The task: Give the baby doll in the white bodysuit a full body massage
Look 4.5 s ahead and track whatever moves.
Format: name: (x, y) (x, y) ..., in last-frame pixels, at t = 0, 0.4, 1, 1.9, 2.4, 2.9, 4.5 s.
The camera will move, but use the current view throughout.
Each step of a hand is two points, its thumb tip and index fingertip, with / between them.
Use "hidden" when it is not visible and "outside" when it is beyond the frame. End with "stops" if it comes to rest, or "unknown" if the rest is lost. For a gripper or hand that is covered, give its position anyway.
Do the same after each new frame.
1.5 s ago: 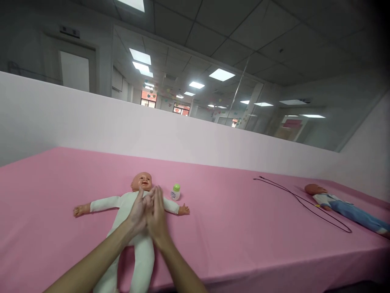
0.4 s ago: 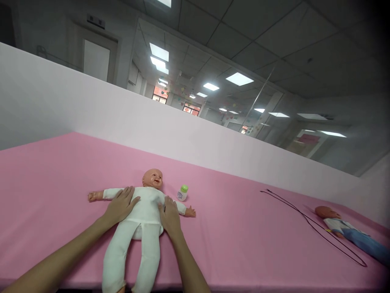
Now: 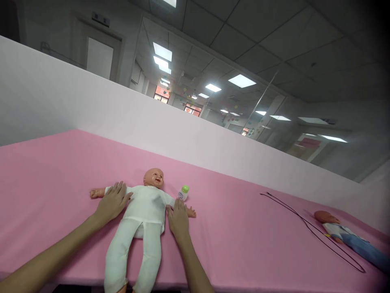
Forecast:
left hand: (132, 196)/(130, 187) (154, 205)/(153, 194) (115, 196)/(114, 188) (119, 216)/(123, 224) (136, 171)/(134, 170) (138, 174)/(134, 179) (112, 220)/(119, 217)
right hand: (168, 204)/(174, 198) (154, 201)/(159, 192) (183, 206)/(183, 204) (169, 230)/(165, 226) (171, 181)/(169, 185) (170, 182)/(168, 187) (166, 221)/(163, 214)

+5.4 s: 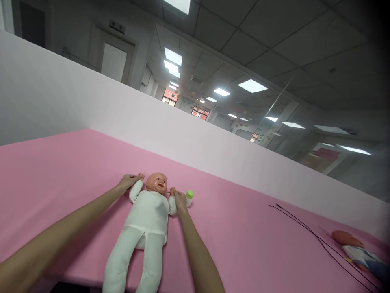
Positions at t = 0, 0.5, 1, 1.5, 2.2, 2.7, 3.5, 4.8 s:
left hand: (144, 178)/(139, 183) (118, 228)/(125, 224) (144, 179)/(138, 185) (115, 226)/(123, 221) (143, 179)/(136, 186) (116, 222)/(125, 215) (143, 176)/(135, 183) (117, 229)/(125, 221)
right hand: (172, 187)/(170, 192) (170, 235)/(169, 227) (170, 187)/(168, 194) (171, 233)/(168, 224) (171, 189)/(168, 194) (171, 232)/(168, 223) (171, 190)/(171, 192) (168, 242)/(167, 229)

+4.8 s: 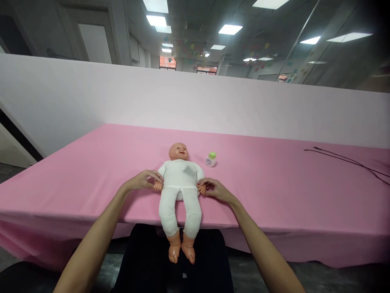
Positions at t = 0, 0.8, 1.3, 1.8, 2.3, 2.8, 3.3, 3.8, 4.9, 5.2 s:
left hand: (159, 190)/(163, 184) (165, 149)/(163, 151) (146, 154)/(143, 151) (140, 161)/(140, 162) (202, 147)/(209, 153) (198, 146)/(210, 151) (183, 156)/(194, 152) (180, 164)/(193, 159) (179, 183)/(172, 172) (185, 172)/(180, 163)
right hand: (202, 193)/(199, 185) (196, 153)/(195, 156) (209, 159)/(210, 163) (218, 170)/(221, 174) (214, 160)/(212, 151) (205, 160)/(205, 152) (185, 171)/(190, 153) (181, 177)/(182, 157) (185, 184)/(184, 173) (180, 173)/(180, 163)

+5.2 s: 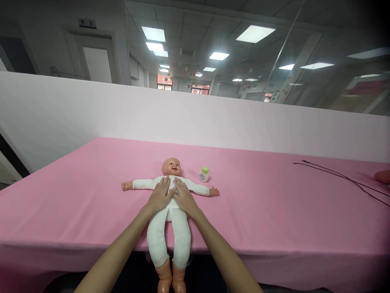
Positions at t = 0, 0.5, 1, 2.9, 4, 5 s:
left hand: (176, 189)/(172, 179) (170, 204)/(164, 191) (173, 188)/(167, 178) unknown
right hand: (172, 190)/(172, 179) (177, 203)/(178, 190) (176, 187)/(180, 178) (210, 183)/(210, 186) (208, 174)/(208, 180) (207, 172)/(208, 178)

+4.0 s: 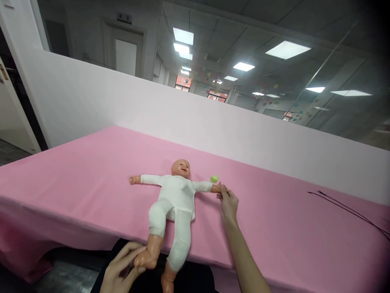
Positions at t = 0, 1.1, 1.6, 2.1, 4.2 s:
right hand: (220, 183)/(218, 190) (220, 182)/(218, 187) (208, 180)/(207, 184) (220, 183)/(219, 188) (200, 189)/(200, 192)

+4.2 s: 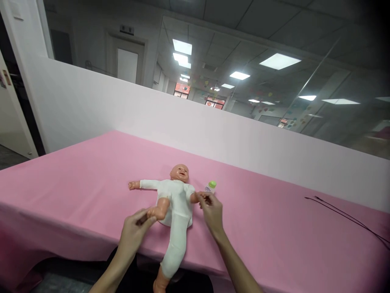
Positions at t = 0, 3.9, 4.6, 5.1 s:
left hand: (157, 216)/(158, 214) (160, 179)/(158, 177) (147, 175)/(144, 175) (173, 189)/(174, 187)
right hand: (198, 194)/(198, 197) (191, 258)/(189, 242) unknown

